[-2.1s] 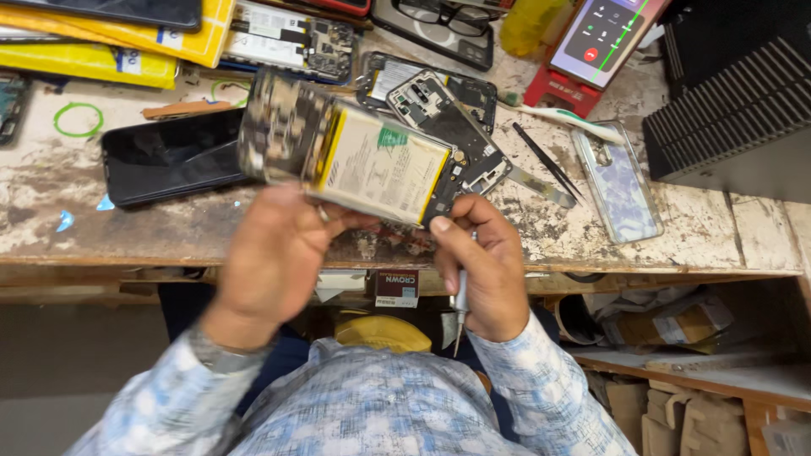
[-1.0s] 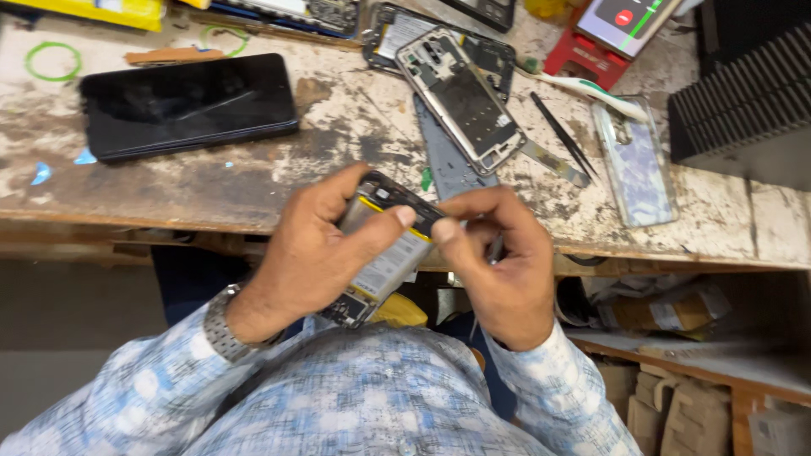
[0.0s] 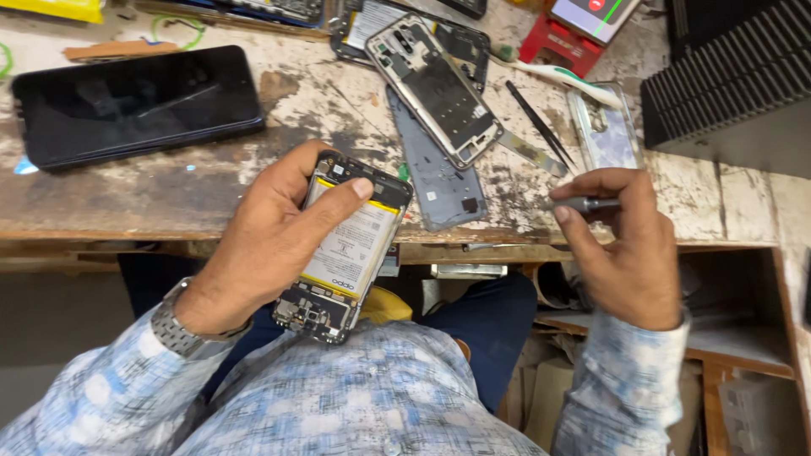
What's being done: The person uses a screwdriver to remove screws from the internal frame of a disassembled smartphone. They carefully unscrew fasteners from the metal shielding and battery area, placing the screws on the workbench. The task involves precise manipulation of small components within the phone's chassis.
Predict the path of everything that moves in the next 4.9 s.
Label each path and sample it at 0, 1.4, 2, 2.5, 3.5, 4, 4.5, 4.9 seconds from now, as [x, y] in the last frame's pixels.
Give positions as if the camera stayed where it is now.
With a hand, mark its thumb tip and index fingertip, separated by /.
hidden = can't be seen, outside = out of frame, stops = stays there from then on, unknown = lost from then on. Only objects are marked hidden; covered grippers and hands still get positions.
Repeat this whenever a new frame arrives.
opened Oppo phone with exposed battery: [342, 247] [345, 271] [346, 271] [341, 272] [346, 269] [346, 269] [351, 265] [352, 266]
small grey precision screwdriver: [588, 204] [451, 232] [440, 235] [447, 232] [424, 213] [435, 207] [437, 194] [437, 194]
left hand: [363, 189]/[369, 187] [382, 208]/[388, 199] [376, 204]/[386, 200] [378, 204]/[393, 177] [380, 215]/[373, 148] [379, 215]/[374, 146] [379, 213]/[375, 149] [380, 217]/[376, 153]
right hand: [566, 202]/[592, 178] [442, 243]/[473, 238] [431, 247]/[460, 242] [442, 243]/[472, 233] [425, 222]/[427, 201] [437, 223]/[456, 201] [436, 219]/[456, 195] [423, 224]/[405, 174]

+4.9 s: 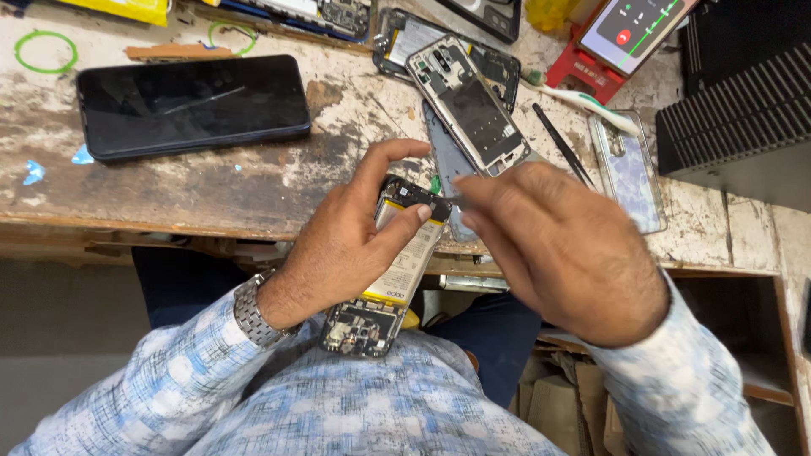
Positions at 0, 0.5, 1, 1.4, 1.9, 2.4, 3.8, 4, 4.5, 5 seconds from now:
opened Oppo phone with exposed battery: [388, 266] [390, 267] [388, 270] [391, 269] [373, 242] [376, 225] [392, 237] [391, 239] [387, 238] [399, 245]
small grey precision screwdriver: [482, 201] [485, 201] [534, 200] [569, 200] [607, 199] [569, 227] [504, 230] [504, 232] [499, 234] [518, 199]
left hand: [418, 220]/[416, 159] [428, 212]/[424, 141] [426, 215]/[421, 143] [420, 214]/[415, 150] [376, 152]/[355, 118] [380, 213]/[383, 136] [420, 208]/[425, 202] [420, 207]/[423, 202] [418, 206]/[423, 201] [414, 228]/[405, 114]
right hand: [471, 228]/[459, 180] [470, 216]/[472, 168] [460, 229]/[465, 193] [460, 214]/[460, 170] [598, 186]/[611, 177] [547, 218]/[570, 208] [487, 231]/[522, 217] [487, 234]/[521, 222] [480, 238]/[513, 228] [494, 202]/[524, 182]

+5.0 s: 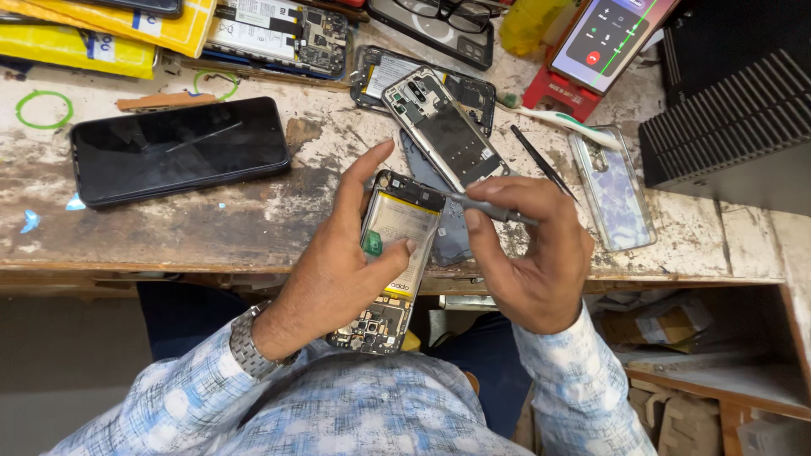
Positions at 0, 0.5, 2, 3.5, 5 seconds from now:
opened Oppo phone with exposed battery: [389, 262] [388, 264] [386, 271] [375, 261] [358, 184]
small grey precision screwdriver: [495, 210] [474, 205] hidden [585, 180] [588, 246]
left hand: [403, 245]/[385, 140] [405, 252]/[390, 149] [401, 257]/[389, 151] [396, 245]/[367, 139] [374, 205]/[363, 155]
right hand: [474, 215]/[498, 194] [456, 206]/[473, 190] [452, 215]/[438, 177] [623, 155]/[644, 113] [655, 214]/[633, 195]

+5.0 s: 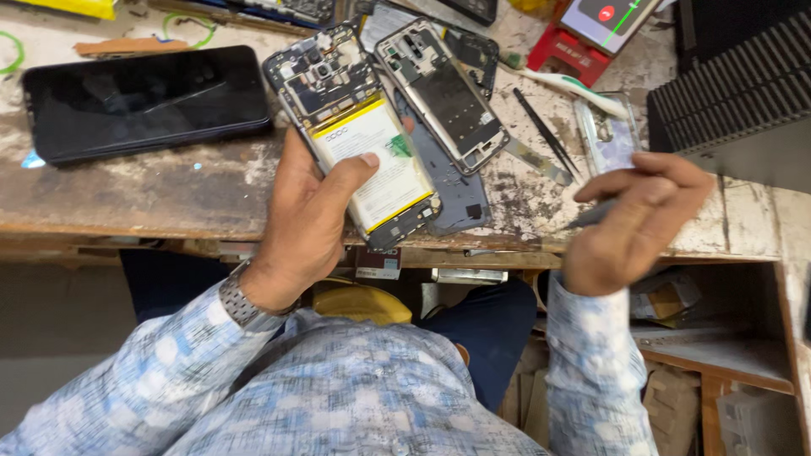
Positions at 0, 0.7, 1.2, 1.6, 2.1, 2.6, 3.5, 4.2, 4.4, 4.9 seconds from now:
opened Oppo phone with exposed battery: [352, 137] [368, 140] [379, 154] [364, 134] [362, 136] [364, 138] [367, 135] stops
small grey precision screwdriver: [594, 215] [550, 211] [541, 209] [513, 219] [498, 225] [486, 224] [458, 219] [465, 219] [480, 211] [463, 211]
left hand: [369, 161]/[358, 104] [381, 167]/[369, 117] [381, 176]/[333, 70] [393, 181]/[396, 109] [392, 180]/[391, 106] [393, 182]/[393, 107] [392, 183]/[398, 105] [395, 179]/[397, 98] stops
right hand: [670, 182]/[648, 162] [532, 208]/[566, 201] [531, 207]/[570, 206] [500, 223]/[545, 219] [483, 230]/[524, 220] [471, 229]/[505, 219] [472, 236]/[466, 212] [472, 237]/[481, 210] [473, 239]/[463, 205] [470, 247]/[458, 215]

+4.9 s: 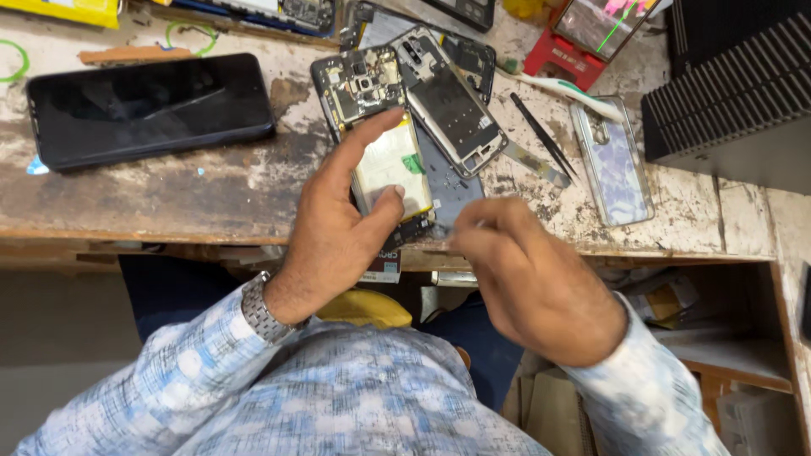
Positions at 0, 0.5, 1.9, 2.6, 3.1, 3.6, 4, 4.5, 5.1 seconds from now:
opened Oppo phone with exposed battery: [373, 147] [371, 149] [375, 147] [373, 145] [349, 138] [332, 129] [326, 124] [332, 107] [354, 105]
small grey precision screwdriver: [464, 225] [447, 226] [447, 227] [554, 197] hidden hidden hidden hidden [550, 180]
silver phone frame with black centre panel: [447, 101] [447, 101] [447, 101] [447, 101] [453, 88] [440, 83] [444, 66] [454, 47] [436, 69]
left hand: [395, 194]/[398, 113] [396, 193]/[398, 114] [394, 192]/[398, 111] [388, 184]/[299, 74] [335, 153]/[356, 98] [278, 98]/[363, 88] [266, 87]/[351, 76] [269, 76]/[354, 59] [306, 80]/[359, 65]
right hand: [472, 260]/[460, 229] [470, 255]/[462, 223] [461, 245]/[453, 218] [548, 200]/[560, 193] [468, 154]/[494, 124] [447, 141]/[470, 93] [456, 138]/[478, 89] [480, 135]/[481, 91] [463, 158]/[462, 98]

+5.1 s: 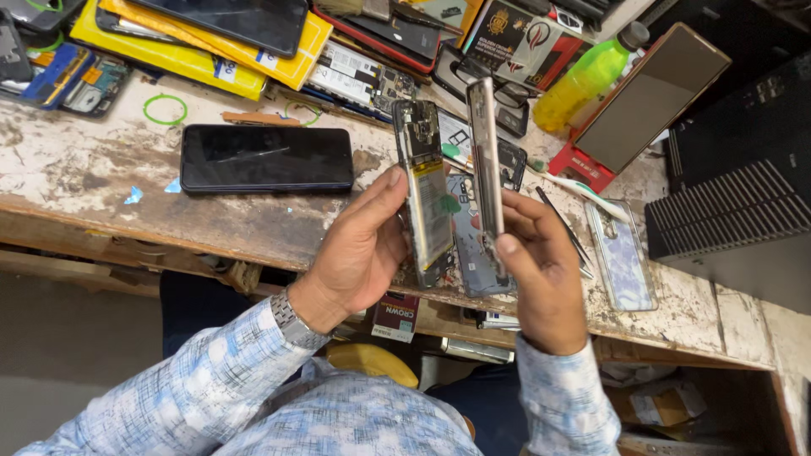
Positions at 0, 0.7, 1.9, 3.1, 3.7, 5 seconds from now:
opened Oppo phone with exposed battery: [424, 194] [424, 192] [409, 197] [393, 192] [410, 214] [454, 241]
silver phone frame with black centre panel: [487, 175] [428, 191] [412, 201] [399, 197] [421, 212] [469, 243]
left hand: [395, 174]/[431, 167] [417, 210]/[436, 171] [386, 185]/[413, 164] [400, 197]/[418, 162] [410, 211]/[436, 185] [462, 258]/[458, 248]
right hand: [502, 241]/[503, 196] [442, 273]/[457, 219] [422, 279]/[460, 218] [464, 264]/[442, 278] [486, 226]/[482, 213] [513, 196]/[499, 190]

